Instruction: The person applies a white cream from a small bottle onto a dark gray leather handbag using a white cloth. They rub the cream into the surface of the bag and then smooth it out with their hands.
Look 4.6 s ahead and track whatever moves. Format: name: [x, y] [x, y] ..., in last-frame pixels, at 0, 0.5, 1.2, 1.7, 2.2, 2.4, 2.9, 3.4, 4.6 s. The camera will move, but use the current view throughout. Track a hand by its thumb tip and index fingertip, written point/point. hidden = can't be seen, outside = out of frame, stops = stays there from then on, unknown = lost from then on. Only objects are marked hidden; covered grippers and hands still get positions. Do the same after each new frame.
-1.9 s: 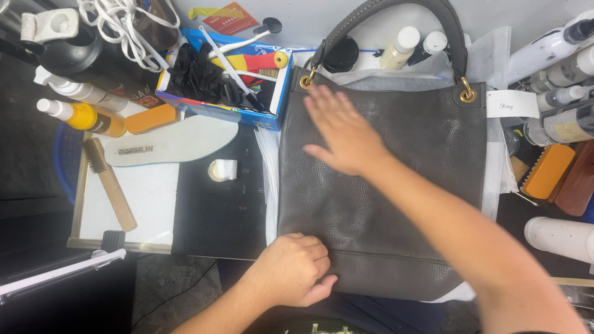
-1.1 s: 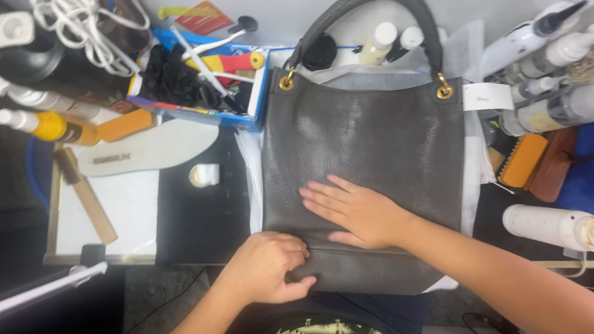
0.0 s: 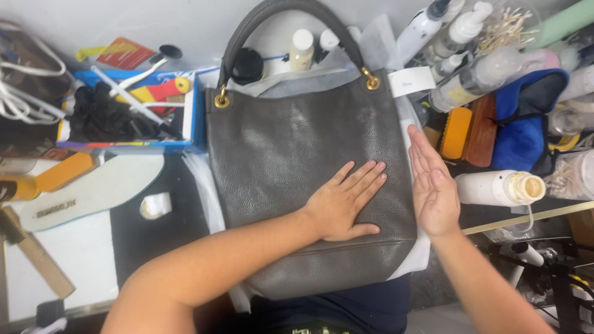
left hand: [376, 228]/[378, 168] [383, 135]/[362, 89] [393, 142]/[367, 97] [384, 152]/[363, 104] [328, 141]/[306, 92] [330, 176]/[295, 134] [287, 160]/[252, 115] [323, 297]/[317, 236] [213, 229]/[223, 216]
right hand: [434, 169]/[416, 132] [426, 178]/[420, 139] [431, 180]/[426, 142] [449, 191]/[444, 151] [420, 205]/[433, 160] [413, 202]/[427, 159] [384, 201]/[406, 158] [255, 137]/[275, 86] [261, 256]/[231, 228]

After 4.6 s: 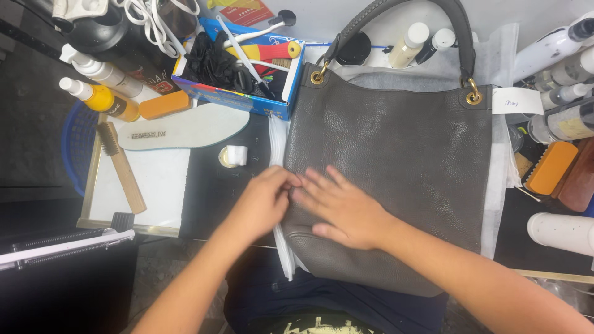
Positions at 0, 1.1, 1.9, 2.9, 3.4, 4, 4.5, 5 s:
left hand: [285, 193]/[298, 183] [279, 180]/[299, 169] [359, 143]/[356, 100] [342, 183]/[322, 139] [344, 194]/[329, 148] [339, 199]/[332, 151] [339, 203]/[334, 154] [395, 140]/[375, 91]
right hand: [319, 232]/[299, 197] [317, 229]/[301, 189] [400, 164]/[419, 123] [323, 139]/[307, 102] [321, 144]/[314, 101] [318, 126]/[328, 85] [305, 111]/[309, 68] [415, 130]/[437, 94]

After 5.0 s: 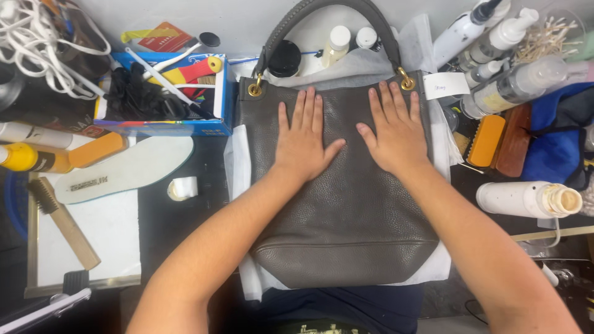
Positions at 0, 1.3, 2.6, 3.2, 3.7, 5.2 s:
left hand: [342, 144]/[316, 100] [340, 218]/[313, 149] [262, 148]/[259, 119] [202, 170]/[218, 147] [200, 172]/[218, 145] [225, 167]/[228, 146]
right hand: [360, 131]/[373, 94] [351, 193]/[361, 139] [277, 202]/[272, 153] [254, 172]/[240, 130] [297, 199]/[270, 172] [344, 283]/[318, 241]

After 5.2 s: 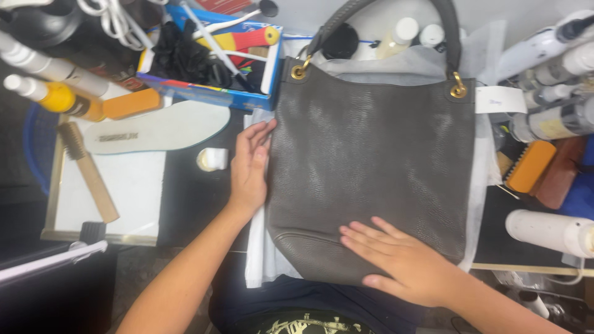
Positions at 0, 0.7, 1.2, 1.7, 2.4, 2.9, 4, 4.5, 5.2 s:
left hand: [260, 146]/[262, 124] [259, 153]/[260, 131] [291, 162]/[277, 134] [294, 163]/[279, 136] [291, 163]/[275, 135] [292, 163]/[276, 136] [348, 168]/[347, 142] [411, 165]/[421, 111] [449, 255]/[477, 197]
right hand: [364, 283]/[343, 236] [349, 142]/[382, 89] [418, 152]/[454, 107] [409, 129]/[464, 99] [297, 194]/[298, 137] [308, 202]/[307, 150] [482, 197]/[456, 164] [499, 191]/[478, 177] [538, 258]/[527, 247]

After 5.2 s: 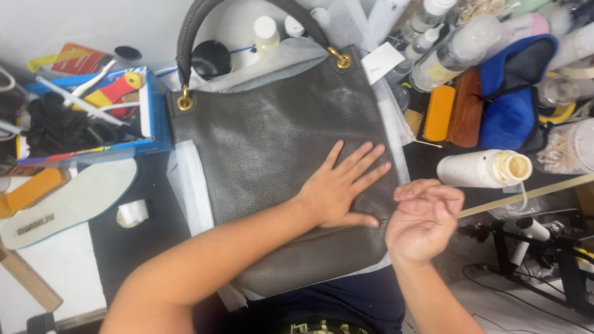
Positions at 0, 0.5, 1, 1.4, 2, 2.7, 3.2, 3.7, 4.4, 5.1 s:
left hand: [377, 226]/[385, 163] [371, 135]/[359, 81] [326, 172]/[323, 122] [274, 172]/[243, 129] [350, 129]/[321, 67] [320, 226]/[311, 163] [263, 146]/[233, 97] [320, 229]/[334, 185] [256, 189]/[243, 145] [201, 153]/[269, 155]
right hand: [444, 205]/[432, 197] [424, 197]/[420, 188] [414, 194]/[412, 185] [385, 184]/[386, 174] [399, 190]/[402, 179] [382, 190]/[384, 184] [384, 183]/[385, 177] [387, 187]/[387, 180] [384, 192]/[384, 186] [322, 204]/[318, 184]

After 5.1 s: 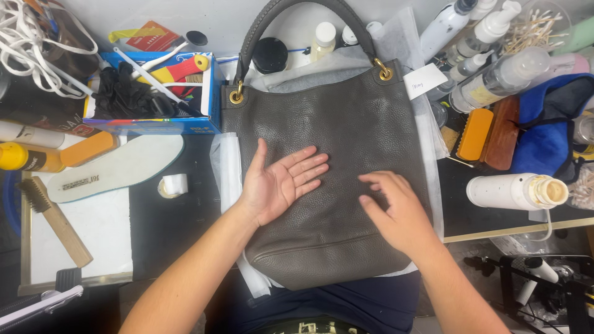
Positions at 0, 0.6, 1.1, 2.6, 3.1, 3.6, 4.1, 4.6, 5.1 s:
left hand: [259, 136]/[317, 149] [236, 131]/[284, 138] [218, 141]/[253, 131] [251, 172]/[242, 164] [244, 168]/[242, 154] [233, 171]/[229, 158] [277, 183]/[276, 161] [283, 181]/[282, 159] [359, 165]/[342, 119]
right hand: [363, 201]/[361, 181] [379, 117]/[357, 115] [386, 104]/[368, 105] [425, 157]/[423, 153] [426, 153]/[426, 141] [427, 159]/[427, 150] [378, 173]/[376, 145] [372, 169]/[371, 141] [391, 167]/[394, 152]

